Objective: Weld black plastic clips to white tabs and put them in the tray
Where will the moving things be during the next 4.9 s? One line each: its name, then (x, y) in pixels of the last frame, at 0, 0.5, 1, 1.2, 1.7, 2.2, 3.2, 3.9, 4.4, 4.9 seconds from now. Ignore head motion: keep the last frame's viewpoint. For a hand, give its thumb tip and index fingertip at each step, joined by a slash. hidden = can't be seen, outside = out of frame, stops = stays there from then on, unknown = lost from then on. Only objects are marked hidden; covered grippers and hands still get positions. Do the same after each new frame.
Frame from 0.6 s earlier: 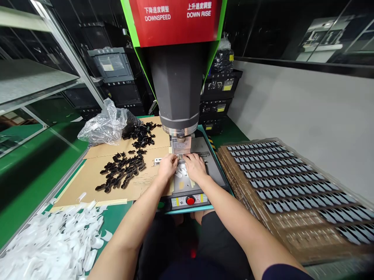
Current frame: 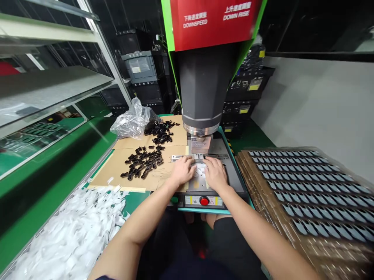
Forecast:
black plastic clip: hidden (160, 162) (172, 168) (172, 167) (173, 168) (180, 169) (202, 158) hidden hidden hidden
black plastic clip: hidden hidden hidden (162, 161) (161, 162) (170, 166) (196, 158) hidden hidden hidden
left hand: (194, 165)/(193, 159) (164, 163)/(163, 160) (176, 169)/(172, 165) (162, 164)/(161, 161) (162, 162)/(163, 160) (171, 170)/(172, 168) (195, 166)/(194, 156) (176, 196)/(180, 181) (192, 176)/(192, 170) (193, 171)/(191, 168)
right hand: (206, 167)/(202, 160) (208, 170)/(205, 164) (208, 170)/(205, 166) (209, 170)/(205, 166) (174, 173)/(175, 167) (183, 171)/(179, 167) (208, 167)/(207, 157) (236, 198)/(230, 187) (204, 178)/(203, 174) (206, 173)/(205, 172)

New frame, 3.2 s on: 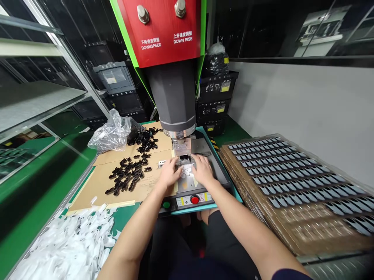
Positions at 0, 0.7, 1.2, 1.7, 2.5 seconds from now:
left hand: (181, 168)/(180, 158) (167, 201)/(170, 185) (180, 177)/(180, 172) (181, 173)/(178, 170) (185, 159)/(183, 158)
right hand: (194, 167)/(192, 157) (222, 190)/(216, 181) (191, 177)/(190, 174) (193, 173)/(192, 171) (188, 158)/(187, 155)

